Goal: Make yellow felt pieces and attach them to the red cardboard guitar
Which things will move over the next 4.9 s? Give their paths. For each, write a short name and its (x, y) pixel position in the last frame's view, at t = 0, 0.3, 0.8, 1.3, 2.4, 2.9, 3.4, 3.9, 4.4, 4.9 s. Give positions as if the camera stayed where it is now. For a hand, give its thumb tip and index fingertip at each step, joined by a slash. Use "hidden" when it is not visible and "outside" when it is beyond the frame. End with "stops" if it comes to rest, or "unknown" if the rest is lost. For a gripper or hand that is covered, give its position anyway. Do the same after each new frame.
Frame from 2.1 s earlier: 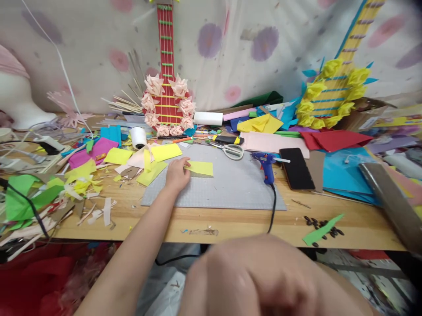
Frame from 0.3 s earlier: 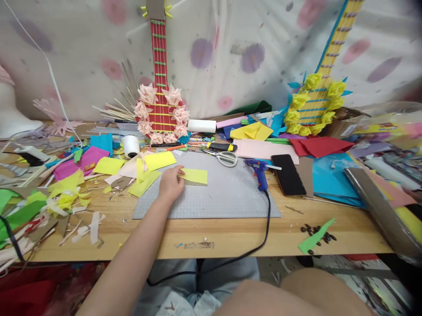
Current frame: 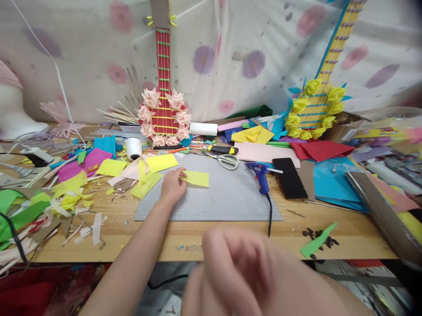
left hand: (181, 182)/(186, 171) (184, 180)/(187, 171) (185, 178)/(184, 166) (186, 174)/(183, 159) (187, 174)/(188, 174) (196, 177)/(189, 174) (183, 179)/(188, 175) (187, 178)/(183, 169) stops

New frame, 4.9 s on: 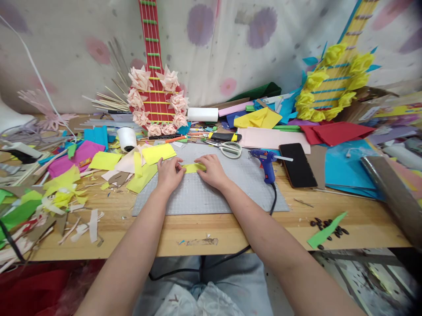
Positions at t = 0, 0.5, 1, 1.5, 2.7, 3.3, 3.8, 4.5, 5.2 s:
small yellow felt piece: (192, 168) (191, 167) (192, 164) (194, 159) (193, 160) (194, 159) (194, 159) stops
left hand: (184, 168)/(183, 163) (184, 163)/(181, 157) (187, 168)/(187, 161) (180, 157)/(178, 150) (188, 171)/(189, 171) (192, 168)/(190, 169) (193, 169)/(192, 168) (187, 170)/(192, 168) (177, 175)/(188, 159)
right hand: (199, 170)/(195, 162) (194, 172)/(191, 162) (195, 170)/(190, 162) (200, 165)/(195, 163) (194, 167)/(198, 169) (195, 167)/(199, 168) (197, 168)/(198, 162) (202, 167)/(199, 162) (213, 160)/(208, 154)

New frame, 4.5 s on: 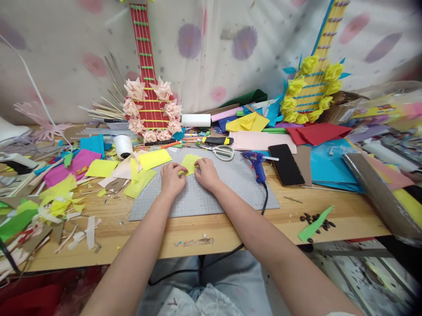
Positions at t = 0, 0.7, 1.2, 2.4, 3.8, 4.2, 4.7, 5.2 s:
left hand: (183, 174)/(187, 172) (173, 179)/(183, 164) (187, 174)/(186, 166) (184, 176)/(188, 169) (186, 173)/(187, 167) (188, 174)/(187, 173) (179, 175)/(187, 173) (185, 171)/(187, 159)
right hand: (197, 171)/(194, 166) (207, 163)/(202, 158) (201, 173)/(193, 167) (197, 175)/(193, 174) (192, 174)/(194, 174) (192, 173)/(195, 174) stops

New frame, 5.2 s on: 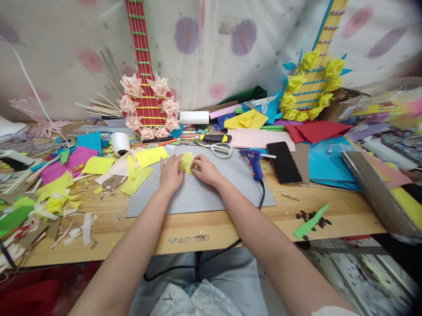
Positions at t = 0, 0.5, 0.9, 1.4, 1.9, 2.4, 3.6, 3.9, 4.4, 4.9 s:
small yellow felt piece: (187, 162) (188, 161) (187, 161) (187, 161) (188, 160) (189, 161) (195, 159) (194, 159) (190, 162) (185, 161)
left hand: (182, 168)/(184, 157) (188, 173)/(189, 173) (189, 174)/(189, 172) (189, 172)/(191, 172) (192, 172)/(190, 171) (192, 172)/(190, 170) (185, 159)/(187, 156) (185, 165)/(192, 161) (187, 174)/(188, 166) (176, 176)/(180, 172)
right hand: (193, 170)/(190, 170) (196, 169)/(191, 164) (195, 168)/(191, 164) (195, 167)/(192, 167) (195, 170)/(191, 159) (194, 169)/(194, 157) (208, 161)/(204, 152) (205, 163)/(200, 156) (202, 168)/(193, 158) (187, 173)/(188, 170)

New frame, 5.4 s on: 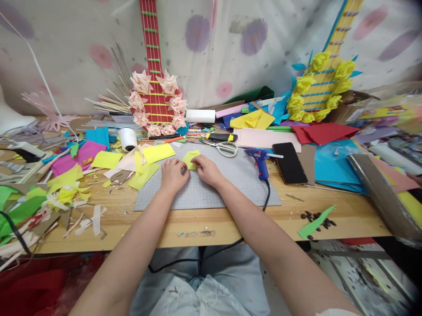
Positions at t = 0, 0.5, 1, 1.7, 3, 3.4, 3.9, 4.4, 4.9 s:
left hand: (187, 171)/(186, 169) (184, 171)/(186, 169) (188, 165)/(186, 168) (188, 166)/(186, 168) (187, 167)/(189, 166) (179, 168)/(186, 159) (191, 167)/(189, 156) (182, 175)/(191, 161) (178, 173)/(188, 156)
right hand: (198, 166)/(190, 163) (193, 164)/(193, 166) (192, 162)/(195, 164) (192, 162)/(196, 163) (202, 161)/(200, 157) (202, 163)/(200, 156) (199, 166)/(195, 159) (193, 174)/(188, 163) (188, 171)/(188, 162)

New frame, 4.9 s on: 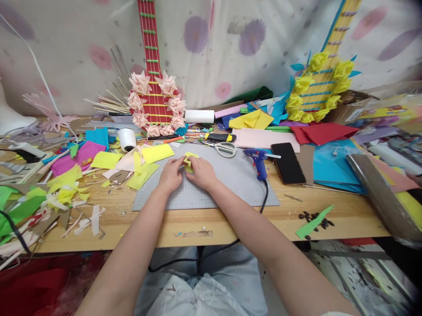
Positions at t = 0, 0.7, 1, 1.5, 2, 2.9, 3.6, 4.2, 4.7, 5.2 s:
left hand: (177, 173)/(187, 156) (180, 173)/(189, 157) (180, 173)/(187, 156) (187, 167)/(189, 155) (188, 167)/(189, 156) (189, 166)/(188, 157) (187, 168)/(188, 159) (188, 167)/(189, 167) stops
right hand: (187, 172)/(187, 163) (190, 169)/(187, 160) (188, 171)/(184, 162) (191, 166)/(193, 157) (200, 165)/(199, 155) (191, 172)/(192, 158) (195, 171)/(190, 161) (196, 168)/(192, 160) (194, 170)/(191, 162) (193, 171)/(189, 164)

